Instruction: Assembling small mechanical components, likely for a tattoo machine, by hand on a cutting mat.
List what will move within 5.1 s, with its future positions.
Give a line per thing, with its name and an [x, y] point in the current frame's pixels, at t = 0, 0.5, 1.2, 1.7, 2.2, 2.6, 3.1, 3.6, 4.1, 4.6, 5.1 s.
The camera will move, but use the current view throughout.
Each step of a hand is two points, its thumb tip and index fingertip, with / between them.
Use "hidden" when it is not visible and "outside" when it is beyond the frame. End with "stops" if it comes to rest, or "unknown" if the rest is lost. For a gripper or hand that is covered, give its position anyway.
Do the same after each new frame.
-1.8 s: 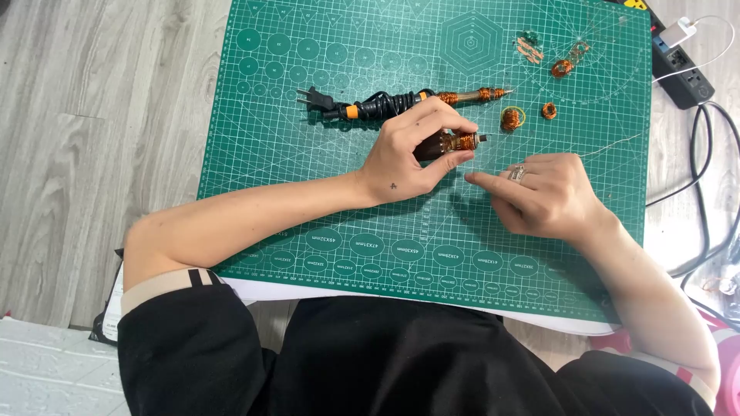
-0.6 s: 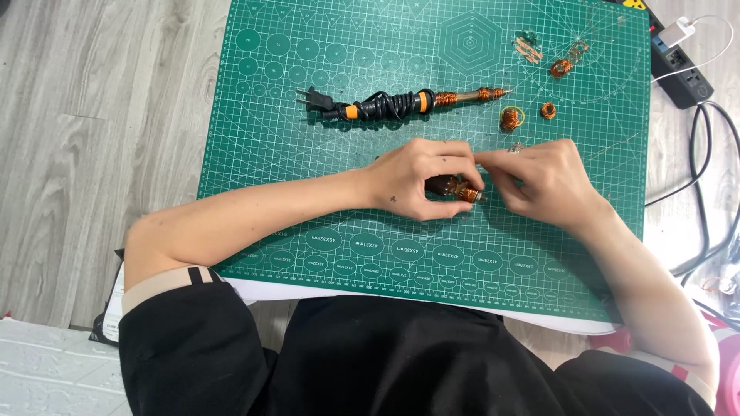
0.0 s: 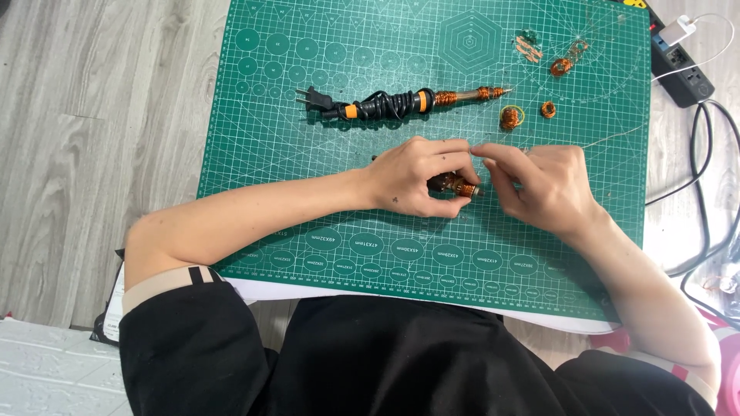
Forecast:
motor armature with copper windings: [450, 183] [449, 184] [452, 181] [452, 169] [450, 153] [448, 154] [451, 174] [453, 173] [451, 154] [449, 151] [453, 177]
left hand: [470, 199]/[473, 185] [467, 197]/[471, 186] [468, 195]/[468, 181] [470, 183]/[472, 167] [473, 163]/[472, 145] [471, 168]/[473, 147] [472, 191]/[474, 172] [474, 194]/[478, 162] [471, 165]/[474, 152] [475, 162]/[476, 144] [472, 199]/[480, 165]
right hand: [500, 155]/[477, 149] [500, 158]/[476, 154] [493, 168]/[479, 168] [479, 170]/[485, 177] [492, 166]/[488, 173] [489, 168]/[480, 170] [485, 161]/[482, 162] [484, 159]/[487, 163] [482, 161]/[483, 168] [493, 167]/[483, 170] [488, 153]/[489, 156]

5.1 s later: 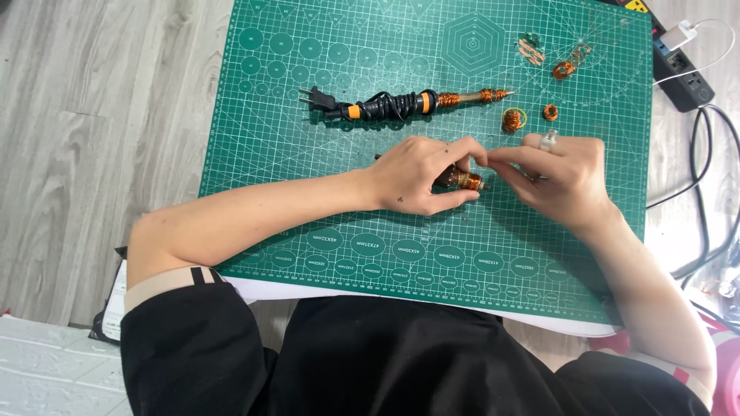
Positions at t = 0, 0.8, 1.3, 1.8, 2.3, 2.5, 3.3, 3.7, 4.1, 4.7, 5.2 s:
motor armature with copper windings: [454, 178] [456, 178] [455, 167] [450, 153] [454, 177] [454, 177] [454, 156] [449, 143] [448, 145] [449, 162] [450, 175]
thin copper wire strand: hidden hidden [614, 163] [603, 149] hidden hidden hidden hidden hidden hidden hidden
left hand: [474, 200]/[481, 165] [474, 198]/[478, 176] [476, 182]/[477, 166] [477, 170]/[473, 144] [473, 197]/[477, 179] [473, 199]/[477, 173] [475, 170]/[472, 153] [478, 154]/[484, 124] [473, 156]/[482, 135] [473, 172]/[481, 159] [471, 193]/[471, 170]
right hand: [489, 153]/[490, 156] [490, 173]/[492, 175] [487, 181]/[488, 176] [509, 162]/[485, 166] [486, 167]/[486, 162] [486, 158]/[495, 158] [479, 165]/[494, 164] [506, 157]/[486, 163] [508, 159]/[485, 163] [497, 160]/[480, 171] [495, 149]/[487, 155]

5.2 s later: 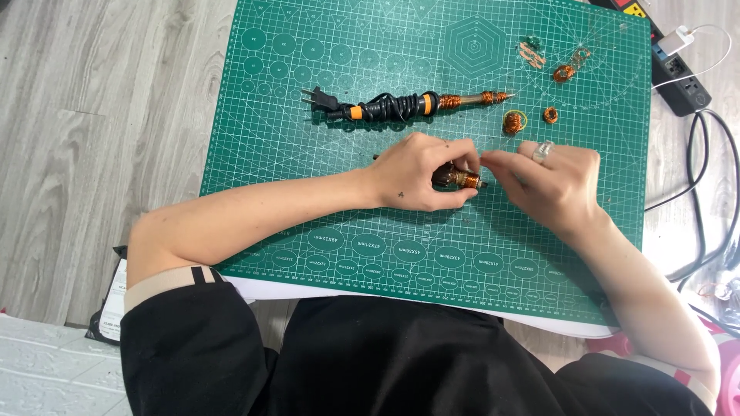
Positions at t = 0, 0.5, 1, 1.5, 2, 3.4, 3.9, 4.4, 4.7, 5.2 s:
motor armature with copper windings: [453, 177] [455, 174] [451, 146] [454, 179] [455, 179] [455, 160] [454, 150] [456, 161] [455, 155] [455, 163]
yellow rubber band: [516, 120] [516, 120] [516, 120] [516, 120] [616, 107] hidden hidden hidden hidden [534, 170]
left hand: [473, 195]/[474, 172] [475, 191]/[478, 175] [478, 161]/[476, 138] [476, 195]/[481, 178] [475, 198]/[477, 165] [478, 166]/[479, 155] [479, 157]/[479, 142] [481, 171]/[481, 157] [479, 165]/[477, 149] [477, 171]/[476, 160]
right hand: [498, 152]/[490, 158] [502, 164]/[487, 168] [512, 166]/[485, 162] [485, 166]/[489, 165] [499, 151]/[483, 158] [494, 165]/[488, 167] [496, 161]/[485, 161] [496, 168]/[482, 163] [492, 171]/[493, 169] [523, 126]/[520, 133]

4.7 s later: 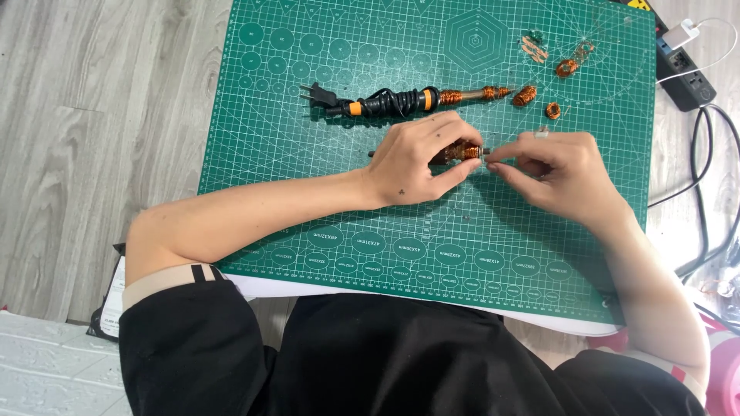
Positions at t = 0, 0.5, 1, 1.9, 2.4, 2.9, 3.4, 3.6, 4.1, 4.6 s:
motor armature with copper windings: [454, 151] [455, 159] [454, 152] [457, 175] [456, 167] [454, 153] [455, 174] [455, 186] stops
left hand: [479, 162]/[477, 145] [477, 168]/[476, 157] [475, 159]/[476, 151] [477, 187]/[481, 173] [479, 178]/[480, 166] [479, 165]/[479, 148] [480, 190]/[484, 179] [478, 203]/[481, 197] [476, 206]/[483, 176] [477, 204]/[479, 176]
right hand: [493, 167]/[493, 165] [524, 121]/[522, 128] [508, 147]/[482, 155] [488, 159]/[484, 160] [494, 165]/[492, 158] [501, 167]/[469, 170] [506, 164]/[484, 177] [490, 167]/[479, 179] [497, 155]/[498, 158] [490, 163]/[491, 162]

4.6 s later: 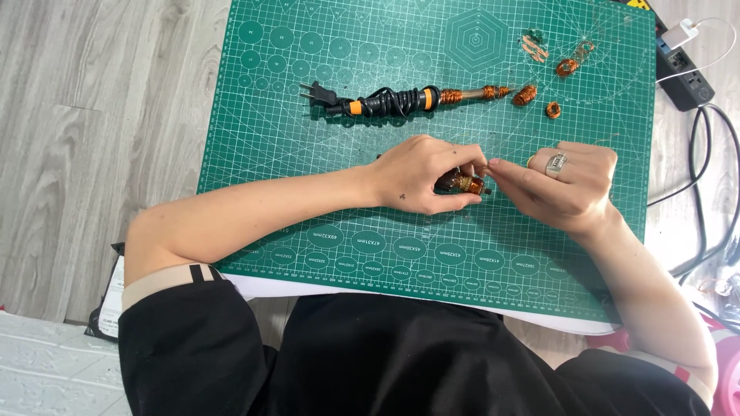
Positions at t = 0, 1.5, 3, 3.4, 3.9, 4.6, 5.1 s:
motor armature with copper windings: [457, 183] [452, 159] [453, 145] [451, 149] [453, 149] [454, 162] [457, 190]
left hand: [478, 203]/[480, 176] [480, 172]/[477, 155] [481, 152]/[472, 141] [479, 159]/[471, 146] [480, 156]/[478, 145] [480, 176]/[479, 160] [472, 209]/[475, 198]
right hand: [491, 162]/[492, 161] [497, 163]/[483, 163] [506, 169]/[483, 170] [512, 163]/[484, 162] [484, 173]/[489, 175] [506, 145]/[483, 143] [514, 138]/[493, 141]

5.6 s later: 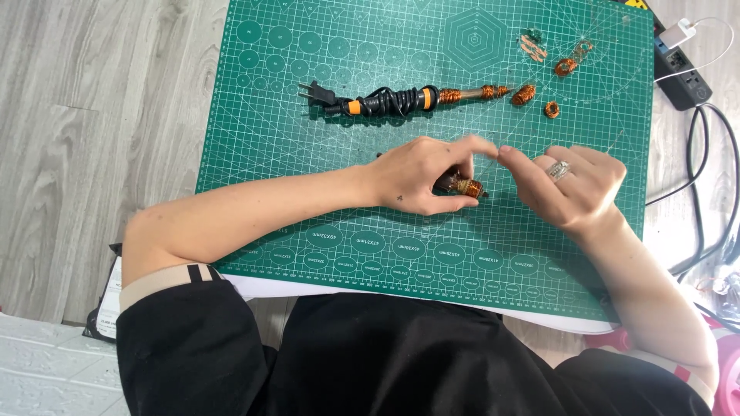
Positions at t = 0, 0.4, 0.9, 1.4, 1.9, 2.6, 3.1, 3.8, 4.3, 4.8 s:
motor armature with copper windings: [456, 184] [452, 151] [452, 150] [452, 152] [455, 178] [456, 175] [454, 151] [462, 150] [463, 154] [456, 154]
left hand: [473, 207]/[497, 160] [483, 169]/[477, 145] [480, 165]/[477, 143] [479, 165]/[476, 144] [474, 198]/[480, 180] [476, 192]/[481, 174] [475, 157]/[473, 145] [476, 162]/[478, 136] [478, 166]/[474, 148] [479, 166]/[481, 148]
right hand: [524, 147]/[500, 150] [493, 174]/[500, 174] [492, 166]/[488, 167] [494, 166]/[488, 168] [494, 160]/[486, 161] [498, 154]/[497, 171] [487, 151]/[483, 158] [495, 168]/[485, 165] [494, 169]/[485, 168] [488, 174]/[476, 170]

